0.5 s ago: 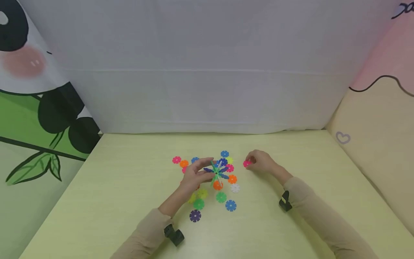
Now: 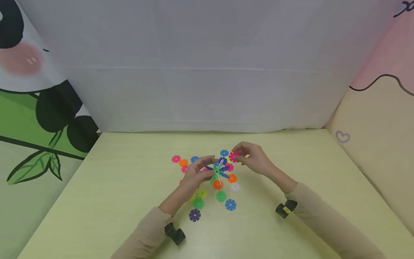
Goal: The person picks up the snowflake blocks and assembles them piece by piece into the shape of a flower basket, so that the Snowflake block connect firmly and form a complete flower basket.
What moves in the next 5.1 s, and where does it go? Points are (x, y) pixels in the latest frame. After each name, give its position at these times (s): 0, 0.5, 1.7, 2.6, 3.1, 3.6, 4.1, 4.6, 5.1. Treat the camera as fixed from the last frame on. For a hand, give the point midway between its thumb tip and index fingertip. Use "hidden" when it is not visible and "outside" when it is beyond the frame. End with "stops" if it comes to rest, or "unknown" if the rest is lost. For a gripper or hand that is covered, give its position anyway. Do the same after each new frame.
multicolored snowflake block assembly: (217, 171) (218, 173) (216, 171) (212, 174) (207, 170) (208, 170) (208, 169) (214, 156) (213, 157)
pink snowflake block: (234, 156) (228, 160) (225, 161) (220, 163) (214, 159) (215, 158) (213, 157) (220, 146) (220, 147)
orange snowflake block: (232, 178) (232, 178) (232, 178) (232, 178) (231, 178) (233, 178) (235, 169) (231, 150) (229, 152)
left hand: (210, 163) (211, 165) (213, 163) (210, 166) (206, 164) (206, 163) (206, 162) (213, 150) (213, 151)
right hand: (227, 156) (221, 159) (218, 160) (217, 162) (226, 176) (226, 177) (229, 167) (226, 150) (223, 152)

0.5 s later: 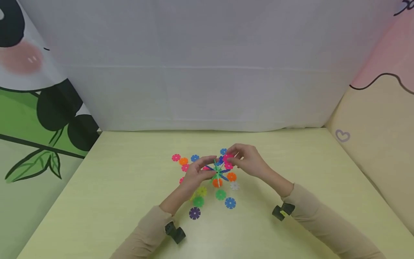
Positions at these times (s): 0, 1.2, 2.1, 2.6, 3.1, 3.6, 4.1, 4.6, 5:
multicolored snowflake block assembly: (218, 172) (216, 169) (212, 173) (207, 169) (208, 169) (208, 167) (214, 155) (213, 156) (216, 157)
pink snowflake block: (228, 158) (225, 159) (220, 162) (214, 158) (215, 157) (213, 156) (220, 144) (220, 146) (222, 147)
orange snowflake block: (232, 176) (232, 176) (232, 176) (231, 177) (233, 177) (235, 168) (231, 149) (229, 151) (230, 153)
left hand: (211, 164) (214, 161) (210, 164) (206, 163) (206, 162) (206, 161) (213, 149) stops
right hand: (221, 158) (218, 159) (217, 161) (226, 175) (226, 176) (229, 166) (226, 148) (223, 151) (225, 152)

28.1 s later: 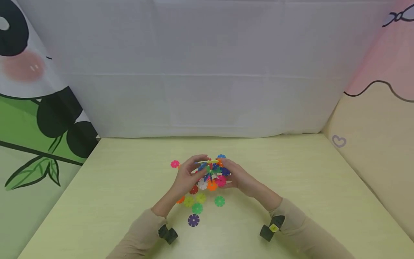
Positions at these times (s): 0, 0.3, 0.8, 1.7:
white snowflake block: (202, 184) (203, 184) (204, 175) hidden
right hand: (213, 160) (212, 164) (208, 167) (209, 170)

